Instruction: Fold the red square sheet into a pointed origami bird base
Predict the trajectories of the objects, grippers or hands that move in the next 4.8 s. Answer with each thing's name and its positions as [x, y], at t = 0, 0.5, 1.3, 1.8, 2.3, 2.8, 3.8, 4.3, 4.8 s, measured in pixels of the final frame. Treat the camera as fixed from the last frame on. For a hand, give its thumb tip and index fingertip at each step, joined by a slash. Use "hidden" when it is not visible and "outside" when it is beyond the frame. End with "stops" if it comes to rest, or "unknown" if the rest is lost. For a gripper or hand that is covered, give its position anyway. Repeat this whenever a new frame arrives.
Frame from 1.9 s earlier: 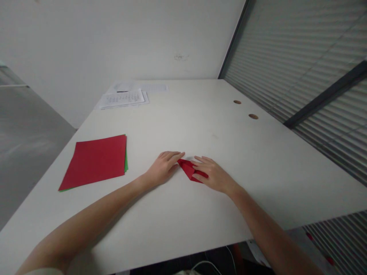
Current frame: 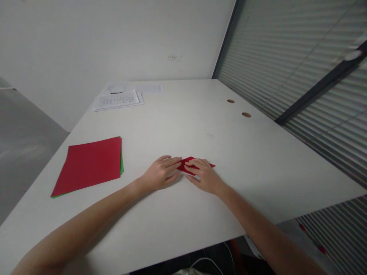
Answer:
folded red origami paper: [190, 165] [183, 169] [181, 173] [182, 174] [183, 176] [182, 176] stops
left hand: [178, 174]/[184, 165] [182, 176]/[182, 164] [182, 180]/[184, 174] [181, 171]/[181, 173] [180, 173]/[186, 158] [178, 175]/[181, 171] [177, 172]/[184, 165] [176, 169]/[182, 165] [176, 173]/[180, 168]
right hand: [186, 176]/[182, 169] [195, 171]/[183, 170] [185, 178]/[181, 173] [184, 171]/[183, 171] [184, 168]/[185, 170] [183, 166]/[187, 169] stops

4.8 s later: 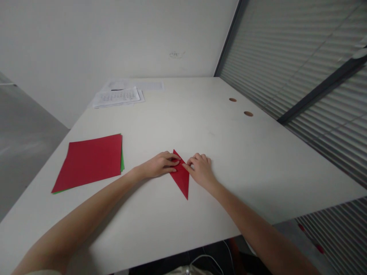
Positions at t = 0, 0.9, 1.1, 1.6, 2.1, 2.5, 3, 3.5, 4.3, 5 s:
left hand: [176, 171]/[181, 166] [174, 168]/[178, 163] [174, 168]/[178, 162] [174, 168]/[178, 164] [175, 168]/[179, 163] [174, 168]/[178, 163] [173, 167]/[180, 161] [173, 167]/[180, 159] [172, 169]/[180, 160] [173, 169]/[180, 155]
right hand: [183, 163]/[188, 167] [189, 169]/[181, 166] [189, 170]/[182, 166] [178, 171]/[178, 164] [170, 183]/[174, 169] [175, 181]/[177, 170] [176, 178]/[176, 171] [183, 171]/[181, 167] [184, 169]/[180, 165] [180, 166]/[183, 170]

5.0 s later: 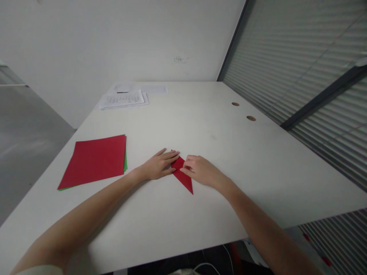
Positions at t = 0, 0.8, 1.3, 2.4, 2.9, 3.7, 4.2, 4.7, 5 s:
folded red origami paper: [181, 170] [182, 169] [182, 168] [183, 169] [186, 173] [179, 159] [177, 159] [176, 157] [178, 156]
left hand: [175, 171]/[182, 157] [176, 169]/[180, 155] [174, 165]/[180, 156] [176, 173]/[176, 164] [178, 174]/[184, 169] [178, 175]/[182, 168] [174, 168]/[180, 158] [168, 161]/[175, 154] [176, 161]/[177, 153]
right hand: [181, 168]/[184, 172] [185, 164]/[180, 160] [184, 169]/[186, 169] [182, 162]/[181, 163] [190, 156]/[189, 158] [182, 172]/[179, 173] [183, 166]/[182, 168] [179, 170]/[177, 171] [175, 180]/[174, 170]

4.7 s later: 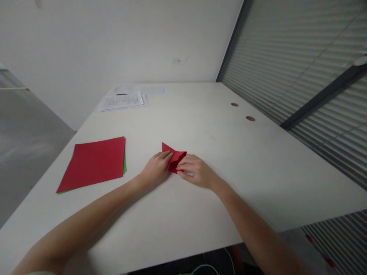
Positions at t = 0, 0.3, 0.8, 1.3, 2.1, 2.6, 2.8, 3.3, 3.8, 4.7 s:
folded red origami paper: [175, 158] [177, 157] [177, 157] [180, 160] [180, 163] [180, 162] [180, 162] [181, 163] [179, 159] [178, 161]
left hand: [167, 162]/[175, 155] [175, 163]/[177, 155] [168, 159]/[174, 155] [166, 159]/[175, 150] [174, 170]/[177, 159] [175, 164]/[177, 161] [176, 166]/[178, 159] [180, 166]/[180, 157] [180, 166]/[176, 147] [166, 164]/[177, 153]
right hand: [178, 172]/[176, 173] [175, 182]/[174, 171] [174, 185]/[176, 168] [171, 188]/[174, 174] [172, 188]/[178, 177] [173, 170]/[176, 169] [174, 172]/[175, 167] [179, 162]/[178, 167] [177, 163]/[174, 168] [183, 163]/[186, 149]

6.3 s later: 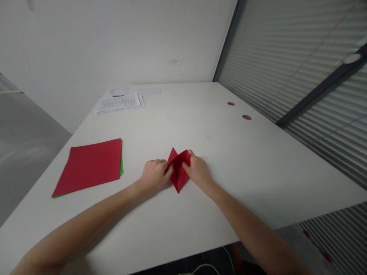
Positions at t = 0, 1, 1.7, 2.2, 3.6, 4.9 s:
folded red origami paper: [178, 168] [181, 163] [177, 158] [178, 160] [176, 162] [177, 160]
left hand: [172, 166]/[167, 174] [177, 173]/[170, 142] [175, 167]/[168, 145] [173, 171]/[170, 146] [177, 166]/[172, 150] [175, 164]/[173, 148]
right hand: [185, 162]/[183, 157] [190, 158]/[189, 157] [178, 164]/[172, 163] [174, 174]/[173, 165] [176, 163]/[175, 164] [176, 161]/[176, 159]

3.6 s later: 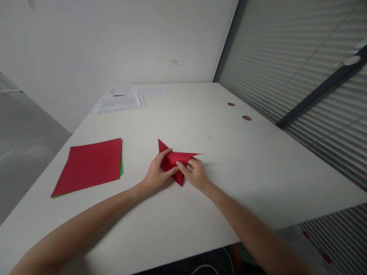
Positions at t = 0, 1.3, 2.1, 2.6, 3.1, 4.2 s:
folded red origami paper: [176, 163] [178, 160] [181, 172] [179, 174] stops
left hand: [177, 166]/[172, 150] [175, 164]/[173, 149] [178, 164]/[180, 158] [177, 164]/[180, 155] [178, 168]/[180, 157] [178, 167]/[181, 159]
right hand: [177, 163]/[175, 164] [176, 162]/[176, 159] [181, 157]/[182, 154] [181, 158]/[177, 159] [186, 156]/[182, 157] [186, 157]/[184, 159]

